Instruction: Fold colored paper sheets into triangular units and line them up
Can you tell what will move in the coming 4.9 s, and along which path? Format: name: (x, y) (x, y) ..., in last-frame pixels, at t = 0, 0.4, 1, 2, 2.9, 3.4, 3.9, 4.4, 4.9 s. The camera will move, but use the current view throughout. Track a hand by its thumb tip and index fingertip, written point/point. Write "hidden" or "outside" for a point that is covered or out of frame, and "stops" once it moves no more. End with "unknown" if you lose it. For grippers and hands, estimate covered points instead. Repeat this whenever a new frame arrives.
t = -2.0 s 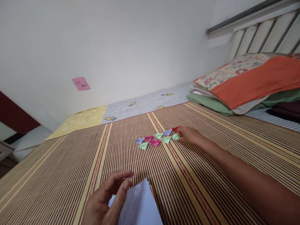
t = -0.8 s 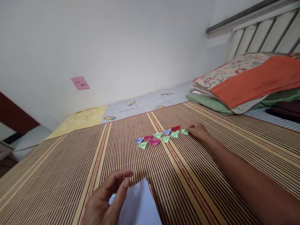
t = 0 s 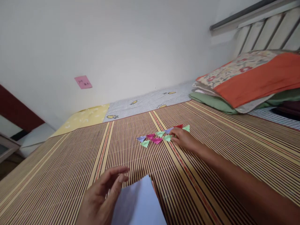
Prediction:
lavender paper sheet: (139, 204) (139, 204) (145, 204) (144, 180) (137, 181) (137, 171) (143, 175) (147, 176) (136, 165)
left hand: (123, 175)/(125, 171) (92, 186)/(97, 178) (131, 188)/(135, 188) (121, 188)/(126, 183) (127, 195)/(122, 187) (122, 180)/(125, 188) (122, 187)/(125, 183) (126, 188)/(127, 180) (112, 186)/(109, 194)
right hand: (171, 138)/(169, 137) outside/(154, 216) (169, 219)/(163, 222) (152, 155)/(154, 160) (142, 178)/(143, 179) (144, 170)/(145, 184) (154, 166)/(149, 180) (153, 167)/(162, 177) (151, 169)/(155, 179)

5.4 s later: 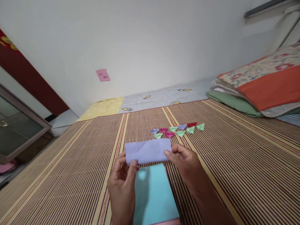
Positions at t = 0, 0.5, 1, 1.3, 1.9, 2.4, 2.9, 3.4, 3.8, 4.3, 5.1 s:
lavender paper sheet: (148, 151) (155, 161) (160, 172) (143, 156) (149, 152) (153, 160) (150, 156) (141, 157) (139, 152) stops
left hand: (137, 159)/(136, 160) (140, 163)/(137, 168) (148, 176)/(143, 162) (135, 161)/(134, 165) (144, 161)/(149, 173) (140, 161)/(143, 173) (144, 160)/(145, 171) (142, 160)/(142, 175) (140, 160)/(147, 168) (142, 159)/(146, 166) (143, 159)/(143, 158)
right hand: (165, 150)/(171, 158) (167, 155)/(172, 162) (172, 159)/(170, 155) (166, 157)/(161, 160) (162, 151)/(165, 161) (164, 154)/(166, 155) (163, 152)/(166, 157) (164, 155)/(159, 149) (156, 162)/(155, 166) (156, 158)/(158, 168) (159, 158)/(156, 155)

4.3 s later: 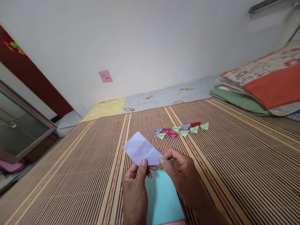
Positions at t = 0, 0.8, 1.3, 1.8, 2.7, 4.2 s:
lavender paper sheet: (142, 151) (142, 149) (148, 150) (150, 151) (145, 155) (174, 183)
left hand: (145, 159)/(149, 166) (147, 158)/(146, 158) (153, 159)/(155, 160) (152, 161)/(155, 161) (153, 162)/(150, 161) (162, 170)/(161, 177)
right hand: (160, 158)/(162, 168) (163, 158)/(160, 155) (165, 158)/(164, 156) (165, 157)/(167, 164) (156, 169)/(162, 173) (169, 171)/(168, 173)

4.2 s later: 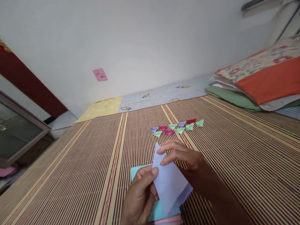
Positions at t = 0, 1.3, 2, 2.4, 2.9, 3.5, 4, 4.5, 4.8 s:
lavender paper sheet: (169, 180) (151, 154) (153, 156) (150, 154) (150, 155) (161, 159) (160, 158) (157, 159) (169, 173)
left hand: (158, 167)/(156, 174) (148, 162)/(155, 174) (155, 164)/(158, 177) (152, 161)/(158, 168) (152, 161)/(158, 175) (163, 167)/(163, 185) (160, 168)/(158, 181) (153, 161)/(153, 167) (161, 166)/(159, 179)
right hand: (164, 168)/(163, 170) (160, 157)/(161, 162) (163, 157)/(168, 166) (167, 149)/(170, 141) (157, 156)/(163, 171) (163, 156)/(169, 166) (163, 154)/(170, 164) (156, 161)/(165, 167) (167, 150)/(167, 156)

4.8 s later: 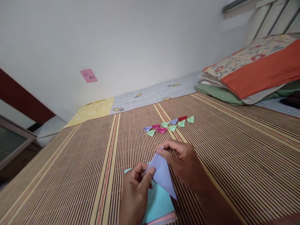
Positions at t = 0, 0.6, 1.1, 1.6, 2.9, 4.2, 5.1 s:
lavender paper sheet: (161, 172) (147, 169) (152, 174) (155, 175) (153, 166) (139, 167) (150, 159)
left hand: (154, 166)/(152, 180) (143, 162)/(144, 164) (147, 165)/(147, 172) (149, 166)/(149, 175) (139, 161)/(144, 160) (131, 158)/(131, 154) (149, 162)/(151, 170)
right hand: (159, 149)/(159, 156) (146, 163)/(146, 162) (153, 157)/(151, 160) (153, 154)/(153, 156) (152, 165)/(150, 170) (144, 167)/(148, 171) (152, 154)/(158, 161)

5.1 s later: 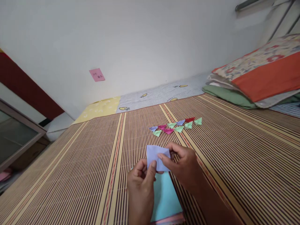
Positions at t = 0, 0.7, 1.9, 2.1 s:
lavender paper sheet: (158, 158) (157, 159) (155, 180) (156, 175)
left hand: (158, 161)/(159, 170) (158, 160)/(161, 168) (151, 164)/(150, 182) (145, 161)/(147, 170)
right hand: (161, 154)/(167, 160) (168, 143)/(167, 146) (155, 168)/(161, 174) (156, 160)/(162, 171)

